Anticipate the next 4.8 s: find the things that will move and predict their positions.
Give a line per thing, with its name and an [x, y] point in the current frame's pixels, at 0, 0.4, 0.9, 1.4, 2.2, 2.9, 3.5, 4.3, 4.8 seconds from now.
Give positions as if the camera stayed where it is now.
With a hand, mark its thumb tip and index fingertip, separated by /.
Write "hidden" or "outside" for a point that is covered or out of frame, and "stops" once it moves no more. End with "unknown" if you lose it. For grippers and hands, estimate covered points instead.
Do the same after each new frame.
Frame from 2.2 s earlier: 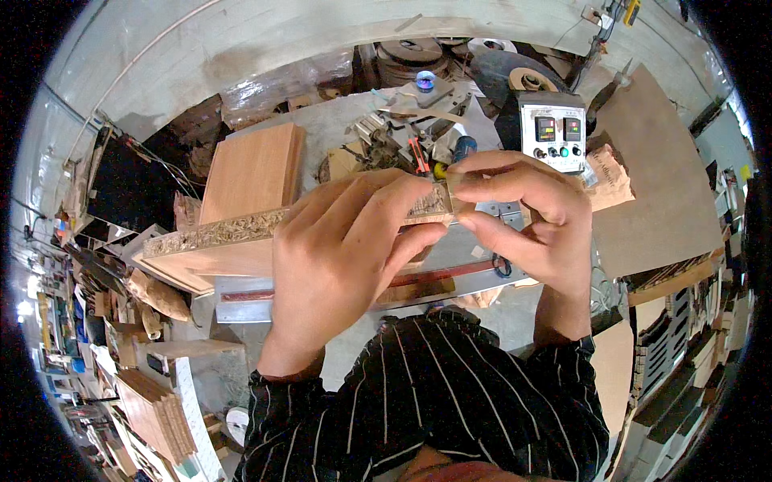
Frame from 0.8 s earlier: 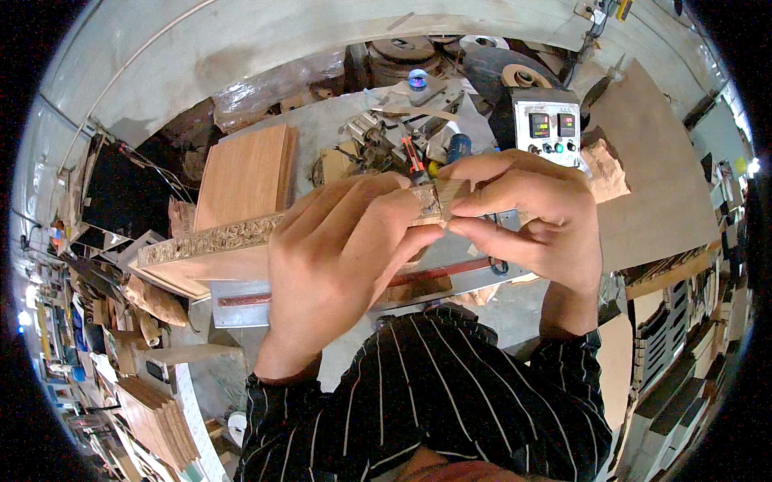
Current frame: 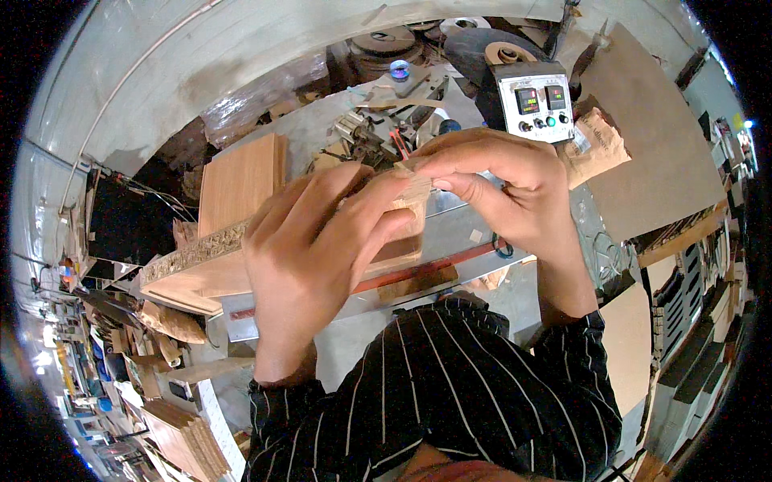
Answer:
laminated particleboard panel: [235, 259] [238, 257] [350, 246] [387, 240] [397, 263] [383, 236] [388, 234] [372, 224] [372, 211]
blue heat gun: [449, 127] [449, 127] [449, 127] [469, 123] [494, 90] [470, 80] [476, 90] [456, 55] [447, 44]
left hand: [397, 221]/[396, 176] [396, 225]/[392, 187] [396, 243]/[394, 222] [396, 258]/[394, 237] [404, 247]/[389, 223] [402, 248]/[376, 225] [396, 243]/[367, 217] [366, 258]/[365, 227] [361, 231]/[360, 202]
right hand: [440, 183]/[427, 166] [443, 185]/[431, 170] [476, 156]/[474, 141] [469, 161]/[466, 139] [451, 116]/[459, 107] [431, 117]/[444, 103] [435, 123]/[442, 108] [429, 88]/[439, 76] [425, 82]/[439, 72]

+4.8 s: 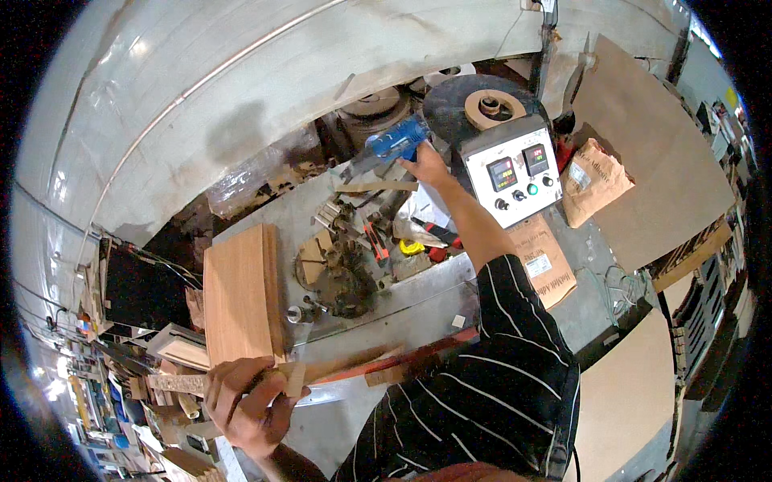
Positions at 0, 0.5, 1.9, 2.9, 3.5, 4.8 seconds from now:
laminated particleboard panel: [296, 376] [297, 383] [289, 364] [318, 369] [320, 381] [329, 390]
blue heat gun: [391, 145] [405, 187] [417, 151] [395, 192] [440, 261] [541, 276]
left hand: [293, 386]/[278, 379] [310, 396]/[277, 378] [273, 389]/[265, 391] [286, 387]/[281, 382] [274, 402]/[257, 388] [267, 367]/[246, 350]
right hand: [400, 160]/[414, 145] [420, 214]/[422, 204] [432, 154]/[441, 142] [409, 212]/[411, 195] [454, 269]/[449, 252] [541, 279]/[557, 264]

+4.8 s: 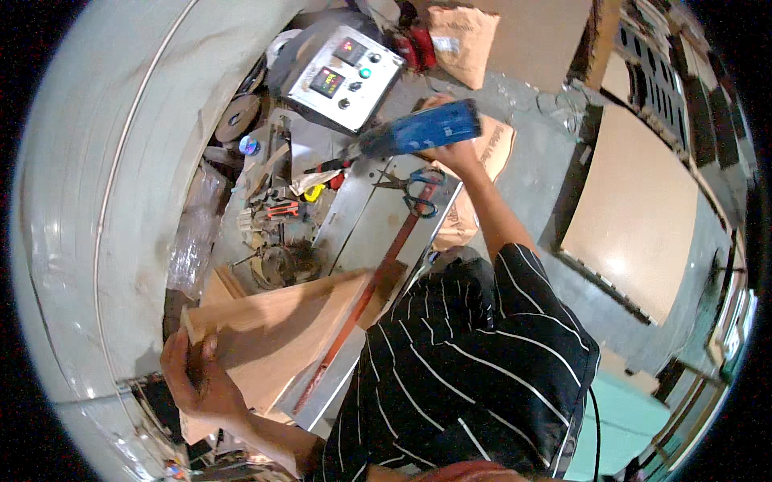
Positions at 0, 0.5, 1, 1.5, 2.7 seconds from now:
laminated particleboard panel: [268, 337] [247, 369] [212, 426] [234, 366] [213, 343]
blue heat gun: [420, 130] [142, 44] [55, 215] [221, 163] [166, 6]
left hand: [204, 341]/[180, 333] [220, 334]/[195, 332] [229, 345]/[204, 343] [245, 368]/[218, 364] [219, 326]/[185, 323]
right hand: [427, 133]/[427, 110] outside [75, 193]/[72, 173] [242, 175]/[240, 162] [107, 54]/[127, 23]

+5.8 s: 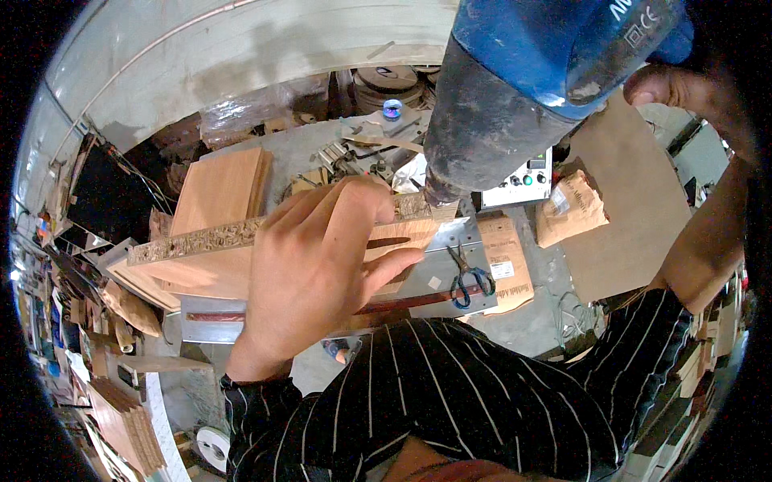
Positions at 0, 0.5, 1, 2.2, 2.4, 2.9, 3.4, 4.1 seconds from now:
laminated particleboard panel: [244, 259] [246, 261] [243, 265] [243, 264] [244, 262] [244, 259] [242, 260] [262, 252]
blue heat gun: hidden hidden hidden [510, 55] [551, 30] [576, 39] [573, 36] [576, 53]
left hand: [409, 253]/[376, 211] [416, 261]/[393, 187] [414, 274]/[388, 168] [420, 279]/[407, 181] [421, 277]/[423, 200] [419, 263]/[424, 192] [415, 269]/[423, 208] [415, 246]/[448, 192]

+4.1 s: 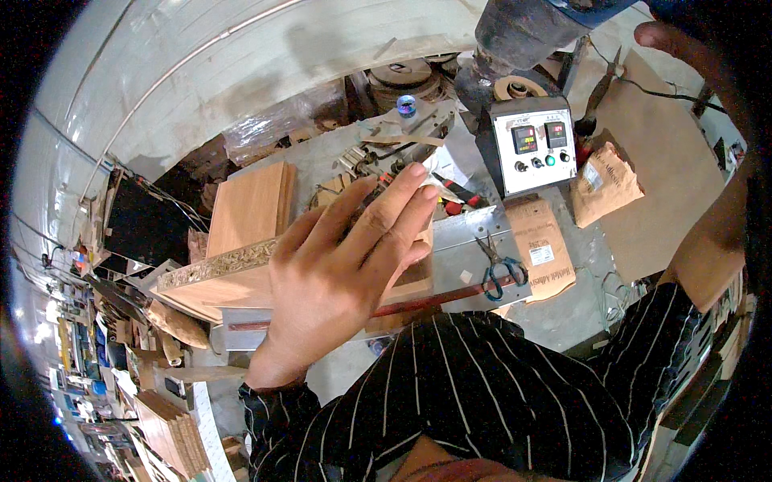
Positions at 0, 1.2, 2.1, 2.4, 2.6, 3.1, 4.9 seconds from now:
blue heat gun: [555, 14] [569, 18] [563, 13] [567, 16] [570, 16] [580, 17] [446, 52]
left hand: [410, 250]/[429, 195] [413, 256]/[422, 200] [402, 255]/[404, 218] [402, 261]/[408, 239] [406, 255]/[400, 221] [408, 261]/[387, 193] [431, 287]/[299, 195]
right hand: [620, 40]/outside [613, 29]/outside [578, 5]/outside outside outside outside unknown

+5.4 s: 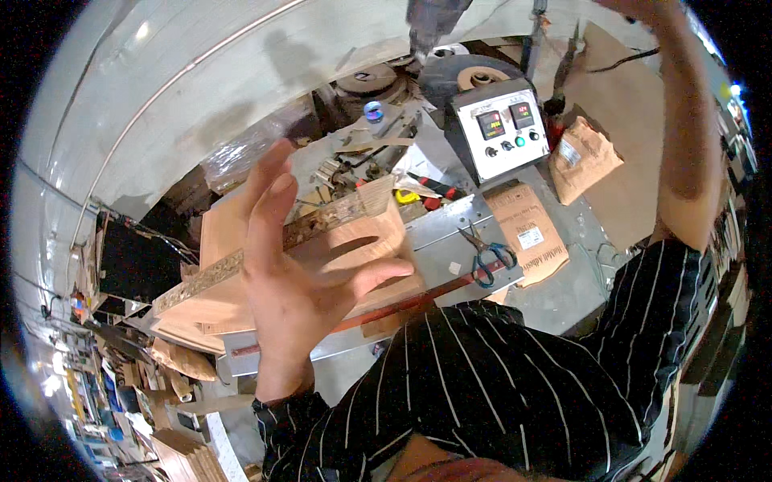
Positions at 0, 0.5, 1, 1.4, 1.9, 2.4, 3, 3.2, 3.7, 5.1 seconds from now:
laminated particleboard panel: [296, 253] [329, 249] [323, 222] [324, 239] [314, 250] [293, 284] [241, 354] [239, 365] [242, 363] [243, 356]
blue heat gun: [437, 14] [461, 85] [416, 169] [419, 167] [421, 185] stops
brown wooden block: [396, 319] [396, 319] [396, 319] [396, 319] [396, 319] [402, 346] [417, 407] [462, 458] [412, 393] [426, 364]
left hand: [407, 276]/[282, 157] [309, 254]/[248, 164] [302, 212]/[231, 171] [368, 312]/[253, 185] [344, 276]/[296, 202] [349, 260]/[346, 208] [377, 323]/[346, 267] [381, 328]/[338, 276] [381, 324]/[342, 267] [391, 313]/[353, 272]
right hand: outside [494, 108]/[489, 93] [415, 168]/[418, 161] [441, 186]/[439, 174] [437, 165]/[433, 159] [410, 328]/[402, 299] [443, 427]/[440, 381] [497, 436]/[533, 369] [447, 350]/[433, 269] [449, 311]/[429, 235]

